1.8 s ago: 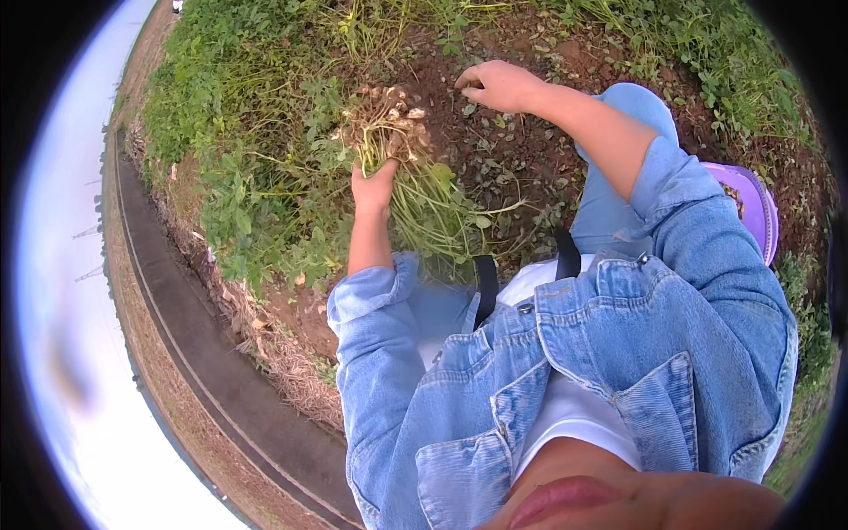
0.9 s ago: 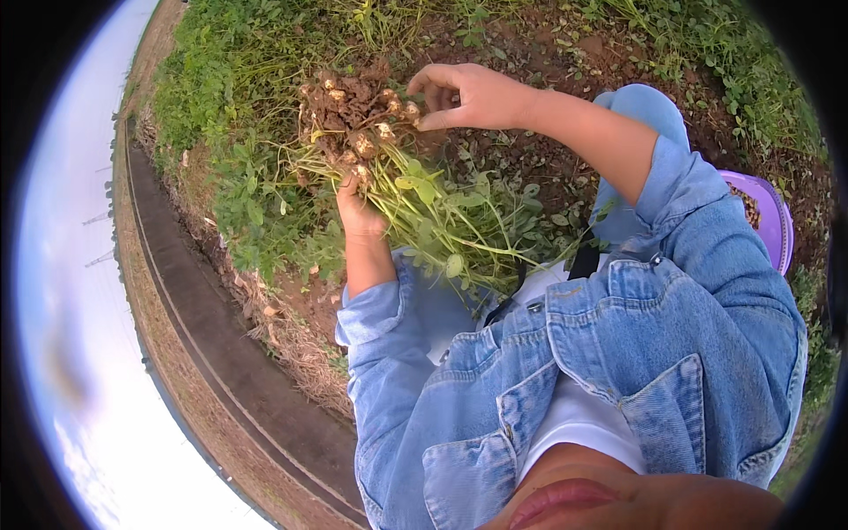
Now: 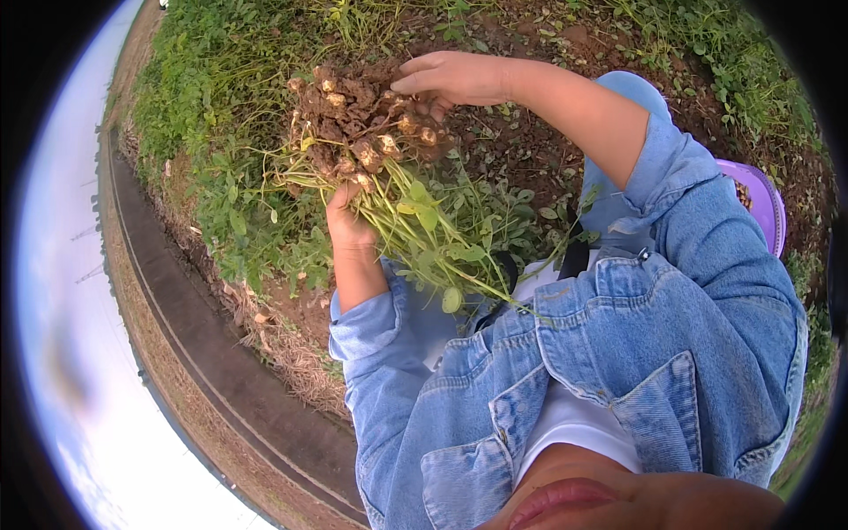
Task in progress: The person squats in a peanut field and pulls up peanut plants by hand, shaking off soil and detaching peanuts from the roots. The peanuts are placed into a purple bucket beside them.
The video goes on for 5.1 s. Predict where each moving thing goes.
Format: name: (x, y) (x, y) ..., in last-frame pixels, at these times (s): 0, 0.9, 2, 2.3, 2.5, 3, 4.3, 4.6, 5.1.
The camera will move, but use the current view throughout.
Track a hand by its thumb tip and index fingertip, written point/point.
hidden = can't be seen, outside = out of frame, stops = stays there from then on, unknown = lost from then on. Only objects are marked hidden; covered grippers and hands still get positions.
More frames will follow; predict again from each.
uprooted peanut plant: (384, 185) (380, 182) (373, 182) (374, 182) (373, 182) (370, 185) (381, 170) (401, 163) (436, 156)
left hand: (350, 178)/(358, 156) (349, 178)/(360, 155) (338, 184)/(350, 156) (344, 185)/(354, 155) (336, 180)/(353, 157) (329, 187)/(346, 158) (341, 166)/(359, 136) (365, 148)/(386, 123) (410, 144)/(428, 125)
right hand: (391, 88)/(387, 101) (422, 72)/(446, 101) (402, 68)/(402, 79) (393, 123)/(388, 105) (402, 120)/(403, 97) (422, 84)/(419, 71) (427, 116)/(431, 110) (516, 63)/(489, 59) (482, 150)/(492, 137)

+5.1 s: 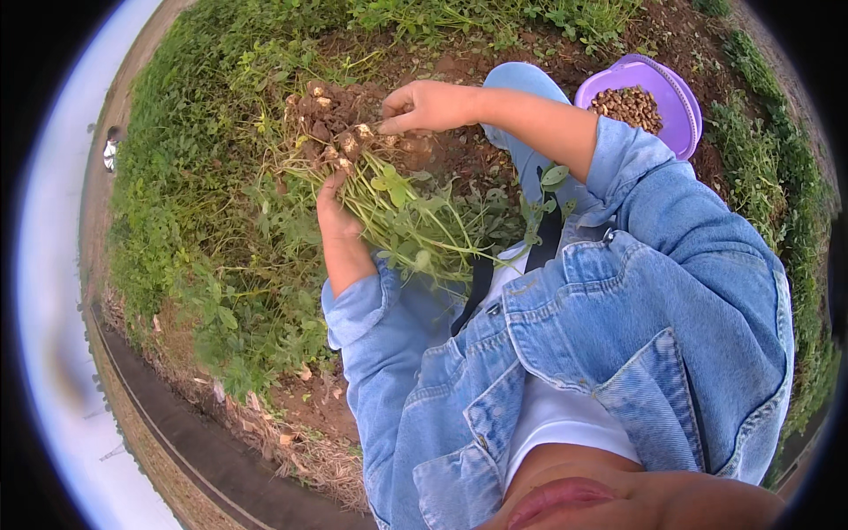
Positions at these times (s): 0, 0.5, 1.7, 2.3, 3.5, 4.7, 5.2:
uprooted peanut plant: (364, 175) (373, 178) (360, 186) (347, 209) (366, 184) (366, 182) (360, 186)
left hand: (341, 170)/(350, 156) (346, 171)/(354, 160) (335, 180)/(341, 163) (310, 212)/(322, 186) (348, 176)/(348, 168) (353, 170)/(352, 166) (344, 176)/(347, 173)
right hand: (382, 135)/(390, 131) (399, 121)/(401, 108) (441, 66)/(415, 60) (393, 137)/(373, 134) (359, 133)/(361, 128) (361, 147)/(369, 130) (354, 79)/(364, 96)

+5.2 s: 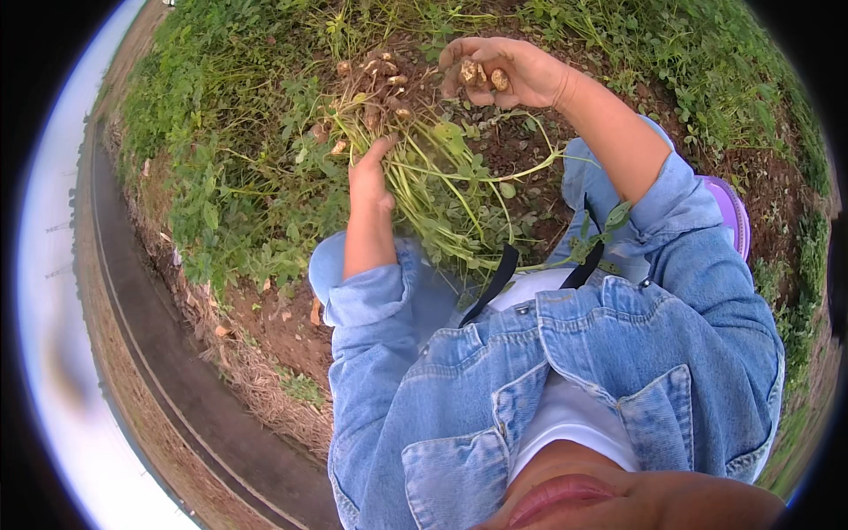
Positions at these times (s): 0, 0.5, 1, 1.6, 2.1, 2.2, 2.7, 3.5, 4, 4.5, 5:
uprooted peanut plant: (400, 154) (406, 148) (397, 154) (399, 155) (405, 148) (409, 151) (416, 146) (434, 149) (408, 147) stops
handful of peanuts: (481, 76) (444, 90) (495, 48) hidden hidden hidden (447, 116) (442, 110) hidden hidden hidden
left hand: (389, 136)/(394, 131) (407, 136)/(399, 124) (387, 134)/(391, 129) (403, 137)/(398, 126) (408, 131)/(394, 124) (418, 129)/(398, 120) (426, 135)/(404, 120) (449, 143)/(424, 125) (403, 141)/(400, 129) (408, 152)/(409, 135) (418, 155)/(396, 127)
right hand: (459, 52)/(458, 75) (424, 112)/(441, 84) (471, 33)/(449, 33) (423, 130)/(437, 131) (438, 90)/(421, 81) (427, 118)/(417, 102) (434, 100)/(443, 109) (440, 113)/(449, 95) (711, 152)/(711, 146) (606, 88)/(596, 70) (455, 106)/(462, 85)

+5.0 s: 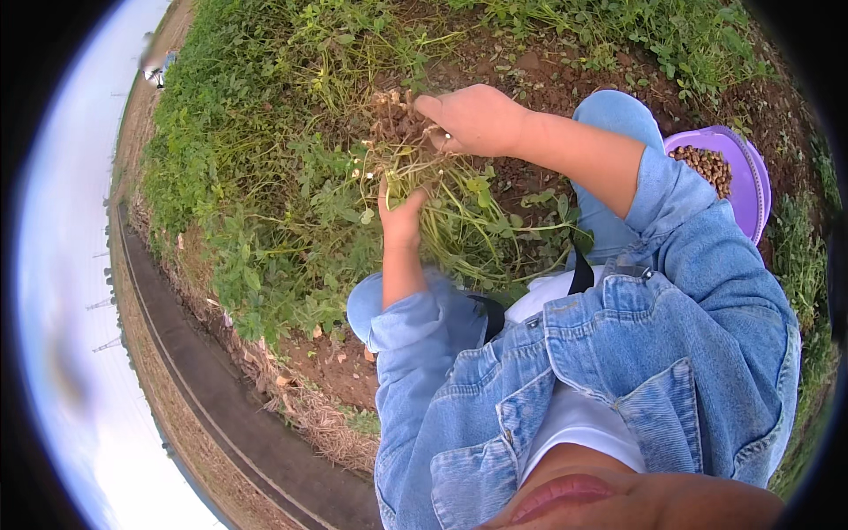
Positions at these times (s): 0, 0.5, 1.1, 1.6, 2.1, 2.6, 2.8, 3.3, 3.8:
uprooted peanut plant: (417, 182) (417, 183) (395, 185) (411, 185) (407, 185) (410, 183) (413, 183) (401, 181) (411, 183)
left hand: (423, 189)/(397, 167) (417, 187)/(394, 167) (401, 189)/(375, 173) (412, 195)/(390, 174) (412, 194)/(394, 172) (418, 191)/(401, 170) (420, 193)/(403, 171) (406, 190)/(376, 171) (422, 191)/(402, 169)
right hand: (439, 138)/(439, 117) (417, 113)/(426, 122) (436, 97)/(430, 87) (419, 118)/(420, 101) (424, 134)/(414, 117) (424, 151)/(422, 125) (423, 158)/(441, 141) (439, 97)/(433, 104) (428, 131)/(443, 130)

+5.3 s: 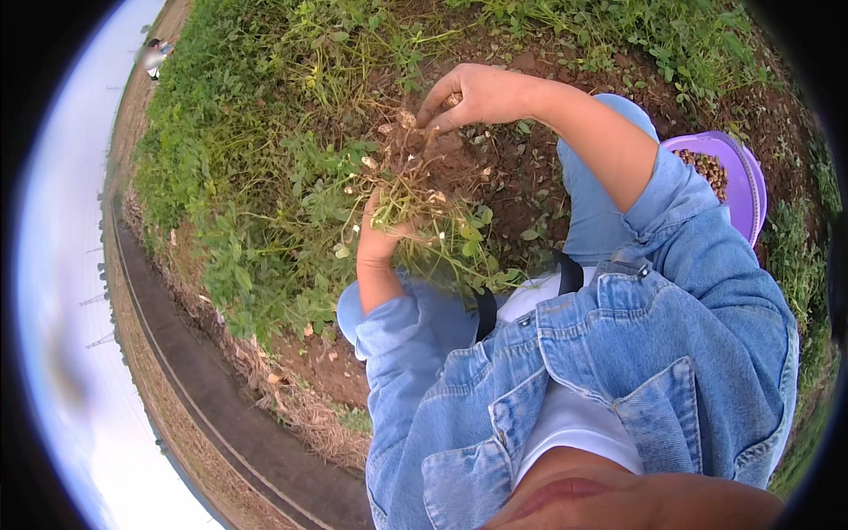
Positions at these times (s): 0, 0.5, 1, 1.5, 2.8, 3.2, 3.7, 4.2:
uprooted peanut plant: (411, 203) (415, 206) (390, 215) (401, 219) (381, 209) (368, 202) (366, 204) (384, 184)
handful of peanuts: (453, 99) (448, 113) (460, 71) (460, 155) (485, 110) (506, 79) hidden hidden
left hand: (421, 218)/(403, 183) (420, 223)/(408, 185) (392, 219)/(384, 188) (372, 217)/(371, 188) (362, 218)/(368, 187) (355, 212)/(360, 181) (352, 218)/(367, 187) (372, 182)/(369, 167)
right hand: (435, 129)/(428, 118) (433, 141)/(430, 128) (419, 93)/(422, 93) (407, 133)/(418, 149) (440, 103)/(431, 92) (462, 55)/(449, 55) (696, 123)/(707, 125) (439, 221)/(433, 189)

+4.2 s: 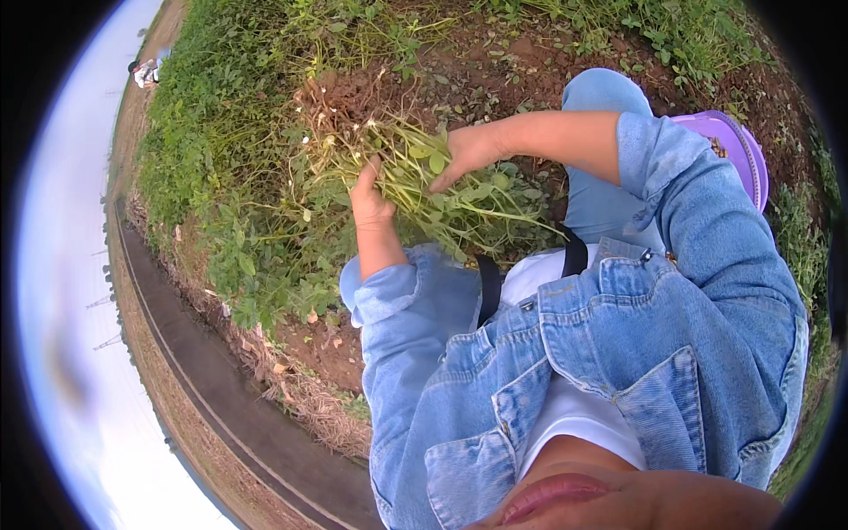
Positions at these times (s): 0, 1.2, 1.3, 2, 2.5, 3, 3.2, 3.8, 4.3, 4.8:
uprooted peanut plant: (384, 156) (367, 163) (370, 160) (376, 169) (384, 180) hidden hidden hidden hidden hidden
handful of peanuts: hidden hidden hidden hidden hidden hidden hidden hidden (470, 33) (433, 112)
left hand: (372, 155)/(369, 143) (350, 162)/(347, 157) (355, 159)/(348, 156) (363, 162)/(338, 160) (373, 177)/(358, 164) unknown
right hand: (438, 189)/(433, 161) (410, 138)/(411, 118) (410, 136)/(417, 124) (408, 112)/(399, 118) (408, 110)/(414, 100) (422, 94)/(433, 86) (418, 35)/(432, 50) (415, 137)/(393, 98) (447, 35)/(447, 56) (425, 138)/(436, 133)

